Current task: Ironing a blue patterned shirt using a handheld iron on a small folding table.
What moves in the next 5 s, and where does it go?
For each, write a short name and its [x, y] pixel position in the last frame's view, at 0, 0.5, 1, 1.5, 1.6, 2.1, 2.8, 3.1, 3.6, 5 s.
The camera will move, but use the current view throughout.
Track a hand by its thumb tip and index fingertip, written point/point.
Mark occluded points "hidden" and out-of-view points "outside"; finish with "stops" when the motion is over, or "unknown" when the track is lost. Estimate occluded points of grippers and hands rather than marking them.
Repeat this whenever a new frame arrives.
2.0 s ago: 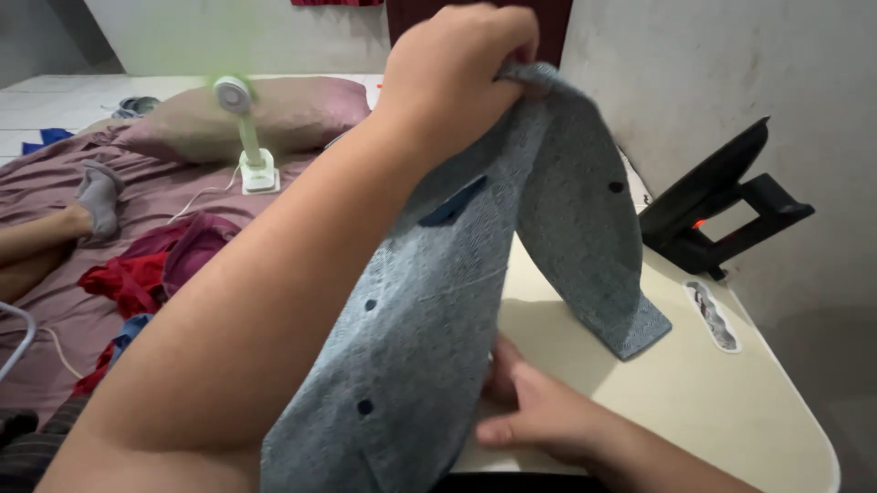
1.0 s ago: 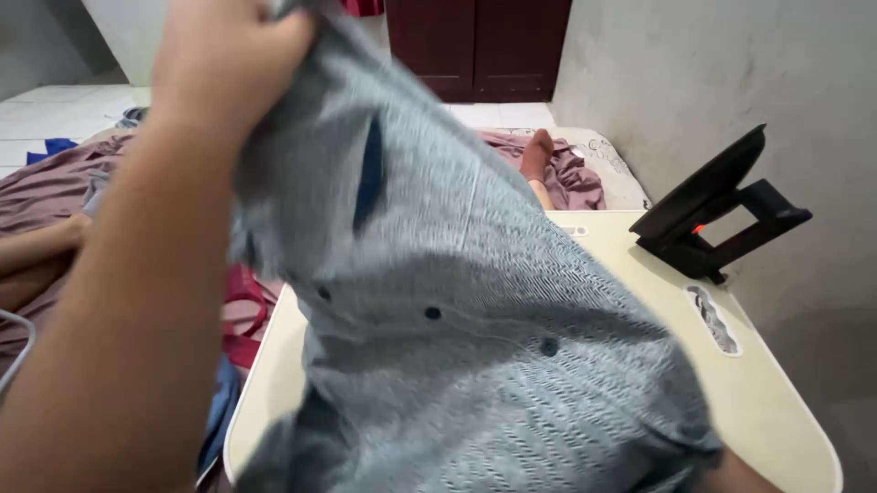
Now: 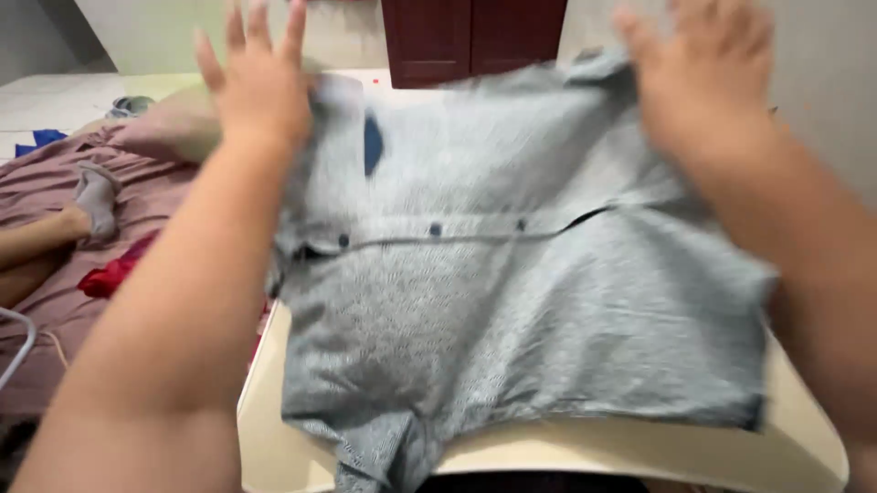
blue patterned shirt: [500, 267] [469, 317] [467, 329] [465, 327] [466, 328] [458, 324] [465, 321] [465, 327] [475, 339] [462, 319]
left hand: [302, 80]/[287, 28] [378, 314]/[370, 269] [369, 315]/[365, 273] [366, 317]/[362, 275] [367, 316]/[362, 274] [363, 315]/[357, 274] [282, 458]/[291, 383] outside/[310, 444] [268, 475]/[293, 455] [308, 306]/[298, 288]
right hand: [658, 68]/[628, 21] [625, 338]/[606, 299] [627, 297]/[655, 297] [687, 258]/[727, 250] [720, 256]/[753, 251] [577, 351]/[578, 289] [676, 439]/[642, 400] [687, 413]/[658, 379] [705, 454]/[685, 410] [630, 309]/[644, 291]

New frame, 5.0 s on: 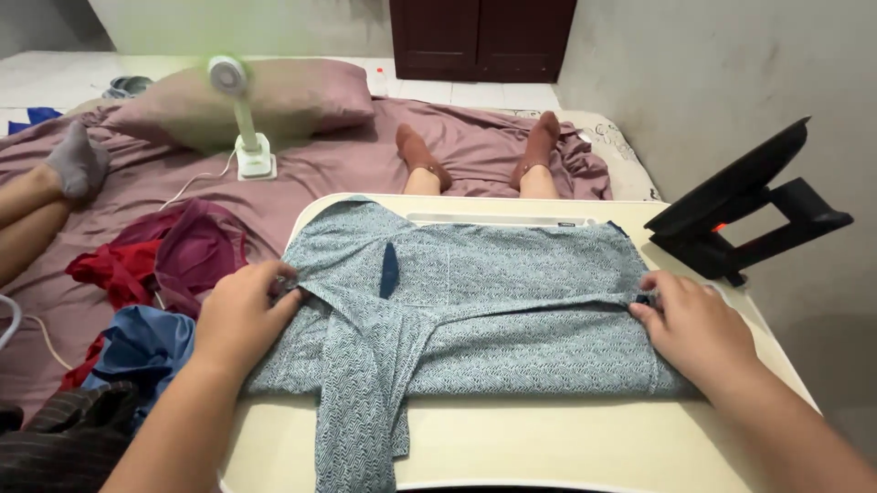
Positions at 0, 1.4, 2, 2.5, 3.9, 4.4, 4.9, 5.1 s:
blue patterned shirt: [459, 312] [453, 323] [449, 329] [446, 331] [464, 329] stops
left hand: [299, 294]/[290, 275] [319, 418]/[321, 399] [365, 442]/[324, 450] [363, 447]/[345, 454] [332, 235]/[322, 232] [338, 244]/[325, 243] [328, 333]/[322, 325] [318, 308]/[324, 306]
right hand: [634, 308]/[650, 290] [620, 375]/[629, 317] [617, 376]/[626, 319] [617, 375]/[629, 321] [387, 451]/[381, 431] [512, 359]/[499, 366] [697, 337]/[696, 318] [736, 287]/[726, 271]

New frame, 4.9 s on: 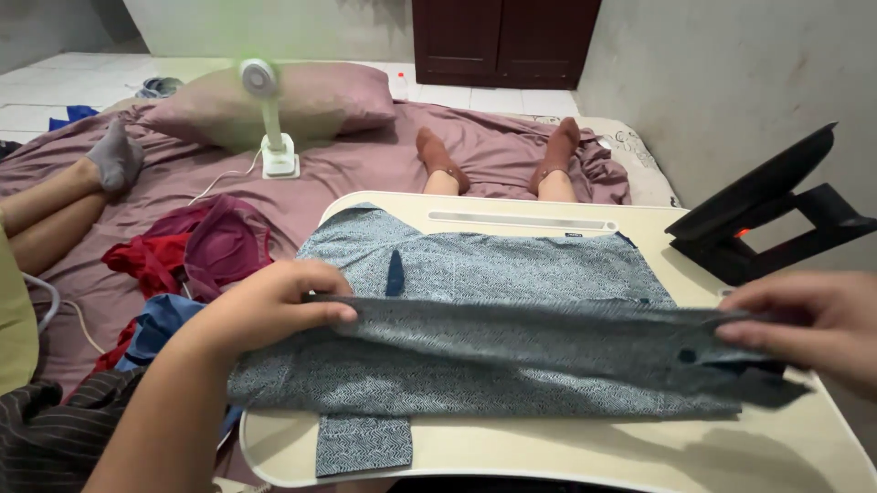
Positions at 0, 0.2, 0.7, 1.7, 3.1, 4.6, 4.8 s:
blue patterned shirt: [486, 326] [488, 323] [496, 326] [492, 331] [486, 323] [515, 339] [508, 348]
black clothes iron: [762, 216] [762, 216] [762, 216] [762, 216] hidden [430, 326] [426, 326]
left hand: [349, 323]/[344, 315] [341, 298]/[346, 296] [364, 307]/[351, 294] [369, 308]/[368, 294] [319, 333]/[287, 294] [331, 340]/[326, 306] [329, 335]/[322, 302]
right hand: [725, 345]/[724, 324] [768, 295]/[758, 278] [673, 263]/[676, 261] [629, 383]/[607, 325] unknown

